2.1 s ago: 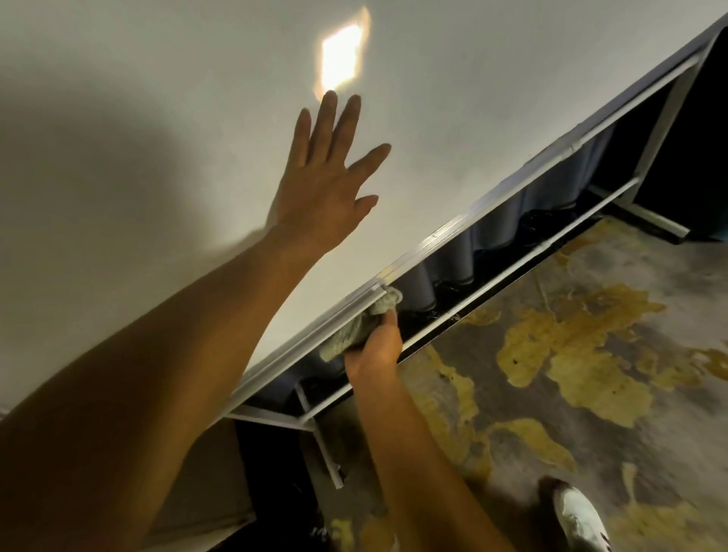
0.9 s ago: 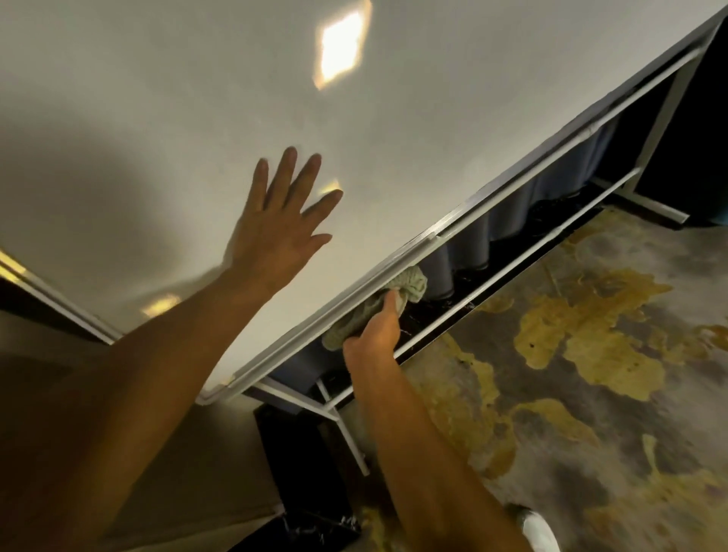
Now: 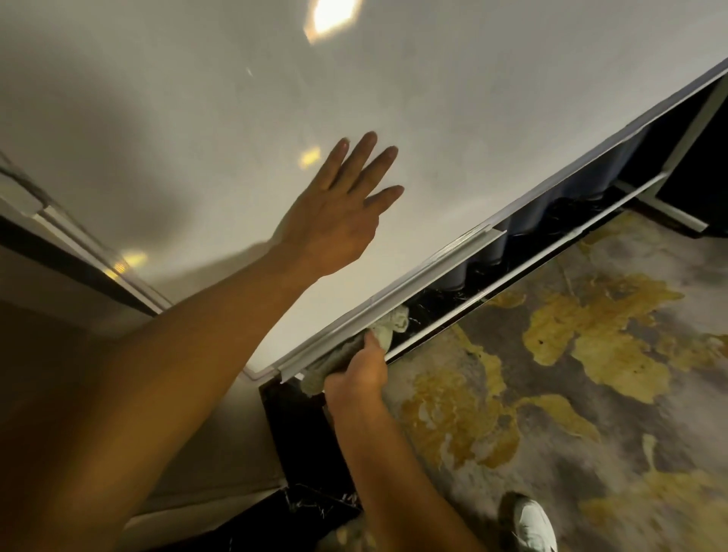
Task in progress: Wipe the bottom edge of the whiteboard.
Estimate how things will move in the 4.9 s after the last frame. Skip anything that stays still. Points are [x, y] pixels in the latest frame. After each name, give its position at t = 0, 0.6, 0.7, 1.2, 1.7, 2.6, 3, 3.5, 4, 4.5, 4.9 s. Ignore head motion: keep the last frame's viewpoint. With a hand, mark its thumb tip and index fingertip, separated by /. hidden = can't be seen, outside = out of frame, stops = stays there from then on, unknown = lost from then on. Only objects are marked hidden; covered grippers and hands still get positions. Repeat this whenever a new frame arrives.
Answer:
green towel: [355, 347] [439, 301] [453, 292] [498, 229] [461, 267] [402, 314] [361, 349] [404, 269] [357, 280] [316, 326] [310, 327]
left hand: [377, 211]/[400, 174] [384, 226]/[397, 187] [384, 227]/[397, 188] [379, 226]/[393, 189] [370, 232]/[384, 192] [376, 236]/[392, 189] [373, 241]/[386, 197] [309, 286]/[319, 254] [293, 381]/[286, 360] [282, 388]/[280, 376] [290, 397]/[278, 382]
right hand: [357, 330]/[347, 334] [415, 300]/[439, 297] [425, 289]/[454, 286] [480, 244]/[507, 234] [433, 280]/[453, 264] [394, 301]/[404, 291] [361, 328]/[364, 319] [396, 252]/[391, 237] [323, 313]/[311, 290] [285, 372]/[273, 331] [291, 379]/[280, 346]

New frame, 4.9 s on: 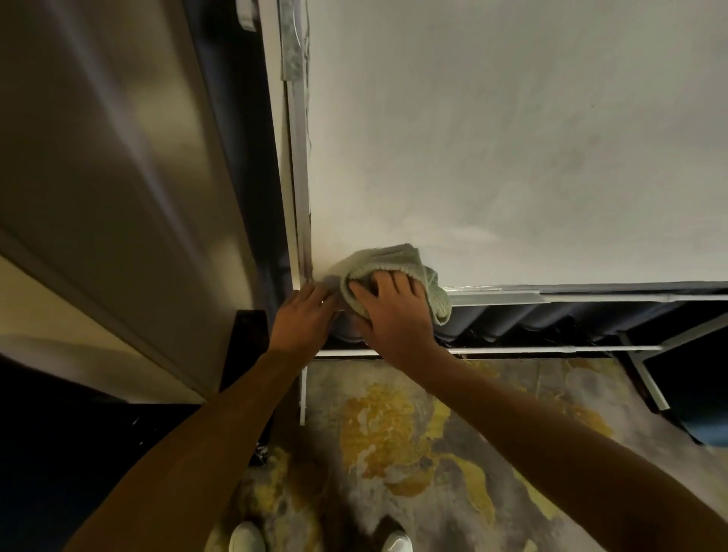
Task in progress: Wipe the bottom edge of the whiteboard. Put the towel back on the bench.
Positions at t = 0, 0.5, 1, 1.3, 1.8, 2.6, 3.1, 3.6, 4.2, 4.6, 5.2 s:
green towel: [394, 279] [396, 288] [398, 289] [413, 294] [488, 295] [589, 294] outside outside outside outside outside
left hand: [329, 323]/[330, 305] [340, 338]/[334, 305] [333, 322]/[337, 309] [329, 327]/[336, 317] [338, 317]/[339, 310] [369, 304]/[363, 295] outside outside outside outside outside
right hand: [354, 308]/[359, 278] [365, 323]/[365, 280] [375, 319]/[361, 286] [392, 323]/[380, 292] [467, 333]/[458, 296] [603, 305]/[599, 278] outside outside outside outside outside

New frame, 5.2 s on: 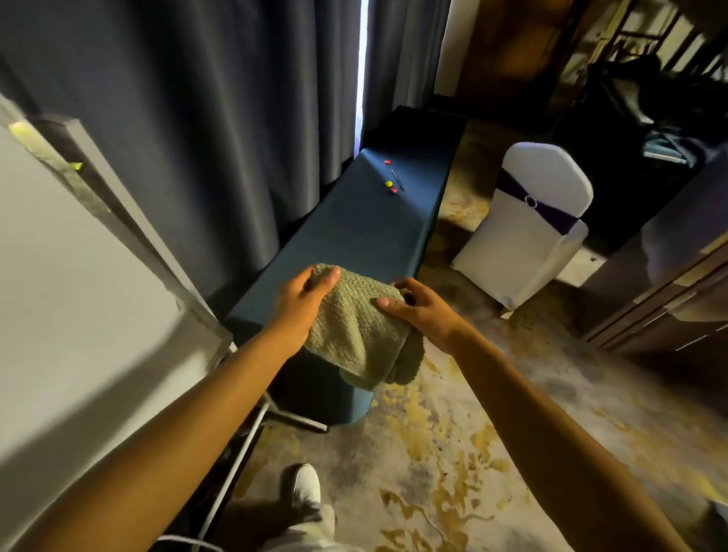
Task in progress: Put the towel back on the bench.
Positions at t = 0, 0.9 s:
green towel: [362, 328] [323, 284]
left hand: [341, 267]/[334, 266] [302, 287]/[283, 290]
right hand: [378, 303]/[382, 294] [327, 260]/[331, 253]

